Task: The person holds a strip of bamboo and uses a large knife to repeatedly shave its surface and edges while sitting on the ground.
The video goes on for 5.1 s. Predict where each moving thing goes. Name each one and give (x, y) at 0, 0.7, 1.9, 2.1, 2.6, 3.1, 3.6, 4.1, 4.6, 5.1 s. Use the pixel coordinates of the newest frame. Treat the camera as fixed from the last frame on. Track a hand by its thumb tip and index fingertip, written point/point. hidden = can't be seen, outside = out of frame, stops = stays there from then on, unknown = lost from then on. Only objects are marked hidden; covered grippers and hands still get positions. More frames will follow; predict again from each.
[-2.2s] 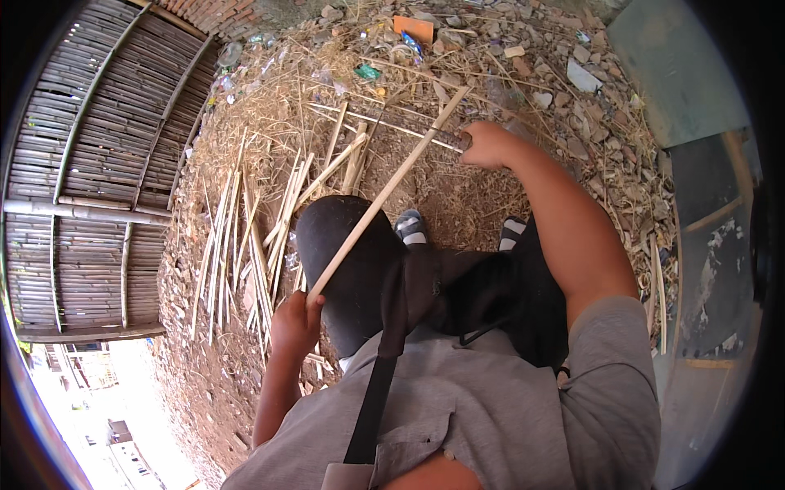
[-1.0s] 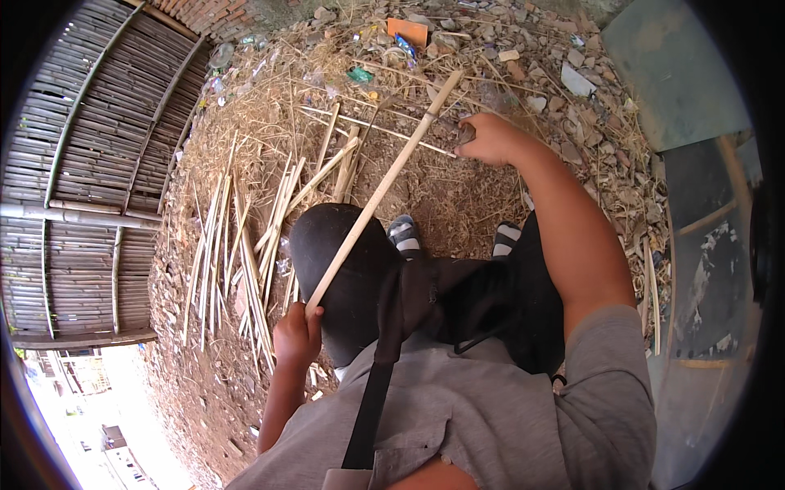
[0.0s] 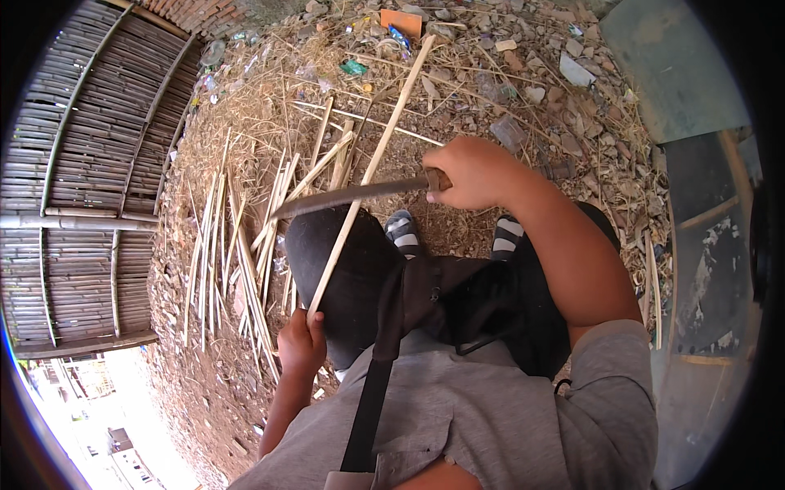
large curved knife: (362, 191) (363, 153) (376, 136) (381, 140) (373, 138) (360, 186) (414, 97) (401, 112) (359, 186) (367, 187)
right hand: (434, 191)/(444, 175) (438, 175)/(440, 160) (448, 162)/(445, 148) (455, 171)/(450, 160) (442, 168)/(443, 155) (442, 187)/(439, 170) (467, 140)/(465, 129) (463, 140)/(464, 124) (435, 183)/(437, 170) (449, 186)/(441, 175)

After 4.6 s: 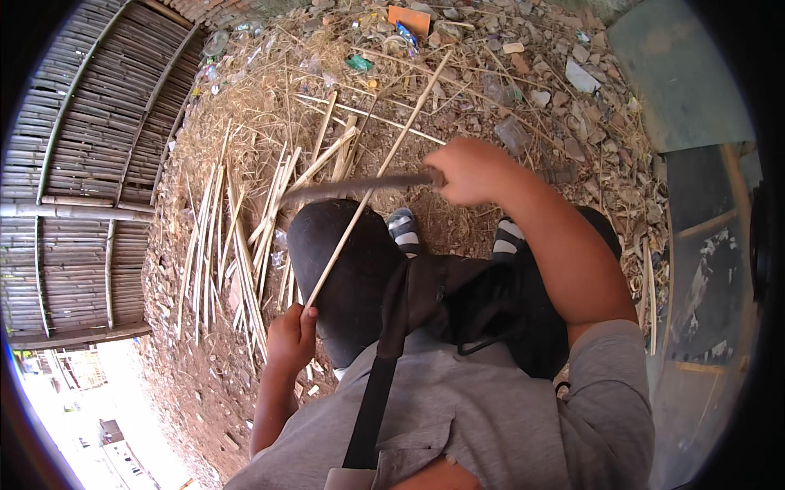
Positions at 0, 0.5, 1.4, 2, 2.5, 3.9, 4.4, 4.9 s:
large curved knife: (365, 184) (373, 185) (428, 88) (371, 170) (457, 82) (378, 180) (420, 101) (402, 115)
right hand: (443, 184)/(444, 171) (456, 187)/(448, 176) (474, 139)/(479, 125) (459, 171)/(457, 158) (493, 140)/(497, 131) (459, 191)/(448, 157) (473, 155)/(473, 135) (468, 159)/(467, 139)

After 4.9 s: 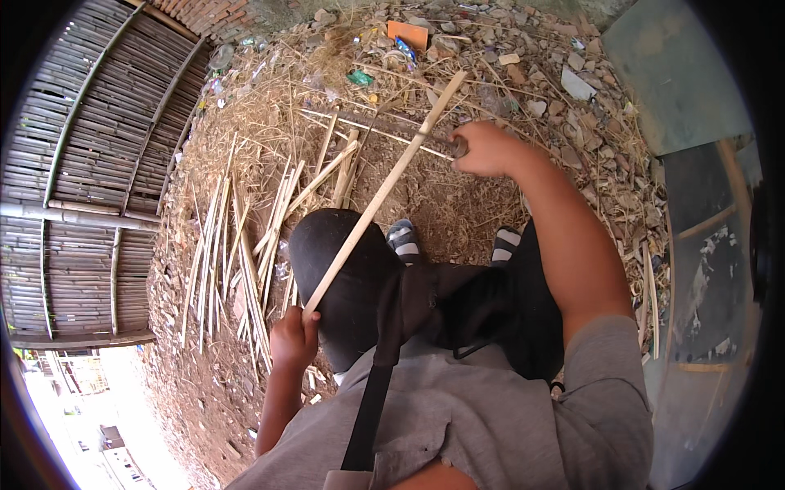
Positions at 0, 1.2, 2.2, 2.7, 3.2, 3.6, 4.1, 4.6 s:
large curved knife: (395, 130) (373, 150) (388, 137) (390, 152) (385, 179) (397, 152) (407, 123) (391, 129)
right hand: (458, 169)/(458, 150) (452, 179)/(449, 169) (456, 176)/(457, 163) (452, 189)/(450, 165) (453, 194)/(446, 173) (462, 184)/(456, 160) (461, 167)/(461, 147) (458, 171)/(461, 152)

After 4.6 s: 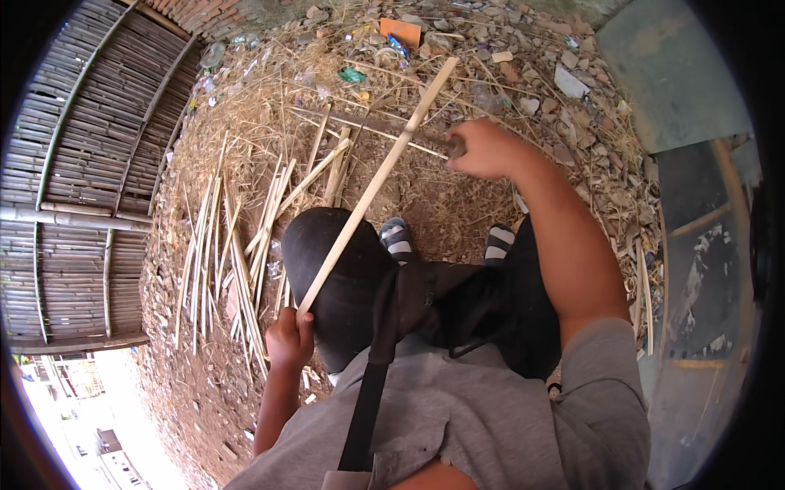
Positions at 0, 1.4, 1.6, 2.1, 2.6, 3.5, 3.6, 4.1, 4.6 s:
long pale bamboo strip: (375, 185) (374, 199) (370, 193) (369, 188) (368, 189) (374, 201) (369, 200) (359, 185) (359, 190)
large curved knife: (384, 126) (385, 124) (387, 134) (374, 159) (357, 175) (352, 212) (384, 142) (358, 172) (344, 194)
right hand: (452, 168)/(455, 149) (464, 152)/(467, 140) (464, 158)/(469, 146) (452, 178)/(457, 165) (428, 196)/(434, 184) (427, 211)/(424, 196) (443, 180)/(440, 166) (429, 199)/(426, 183) (419, 205)/(420, 189)

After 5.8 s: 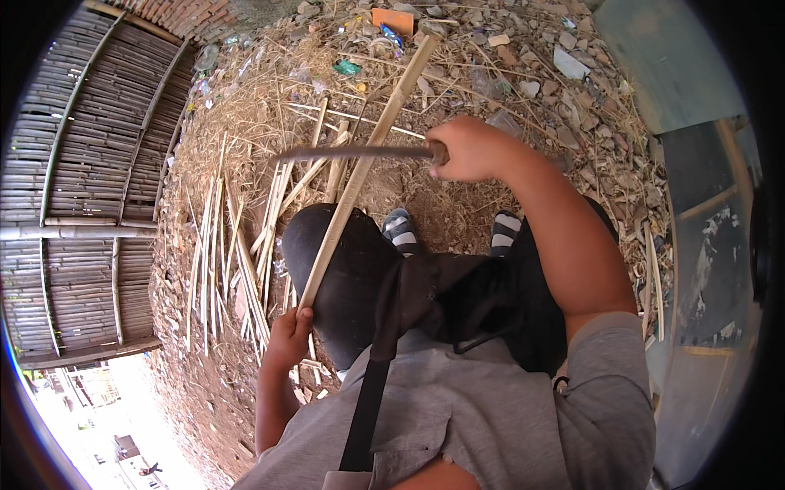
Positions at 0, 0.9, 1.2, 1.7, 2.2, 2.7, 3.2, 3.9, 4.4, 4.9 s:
long pale bamboo strip: (361, 171) (369, 186) (370, 184) (369, 184) (365, 187) (365, 192) (363, 186) (363, 180) (363, 176) (364, 174)
large curved knife: (362, 152) (352, 189) (379, 106) (348, 180) (348, 194) (376, 126) (354, 156) (373, 119) (353, 146) (345, 215)
right hand: (434, 176)/(441, 157) (436, 172)/(434, 164) (454, 138)/(453, 128) (433, 171)/(432, 158) (426, 191)/(420, 184) (445, 158)/(443, 150) (428, 174)/(428, 161) (441, 150)/(440, 140) (430, 170)/(429, 159) (419, 196)/(417, 182)

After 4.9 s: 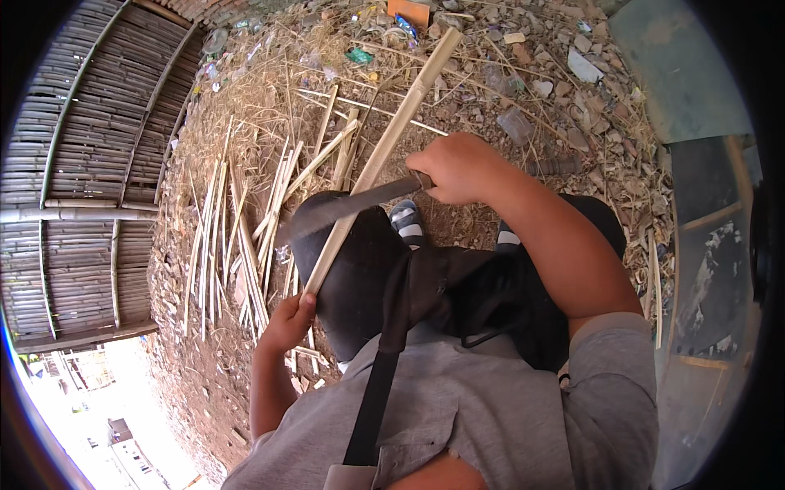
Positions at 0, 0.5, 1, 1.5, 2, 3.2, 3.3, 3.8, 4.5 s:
large curved knife: (356, 202) (382, 156) (390, 126) (396, 85) (406, 73) (375, 132) (375, 131) (367, 159) (378, 135)
left hand: (312, 295)/(312, 318) (311, 292)/(312, 317) (310, 290)/(310, 314) (307, 292)/(305, 318) (308, 293)/(307, 318) (311, 297)/(297, 297) (311, 297)/(295, 296) (318, 298)/(298, 302) (328, 295)/(309, 306)
right hand: (433, 187)/(432, 173) (441, 176)/(440, 162) (456, 155)/(458, 147) (454, 135)/(457, 125) (458, 122)/(466, 106) (447, 151)/(455, 138) (449, 150)/(457, 138) (442, 169)/(450, 158) (441, 166)/(449, 153)

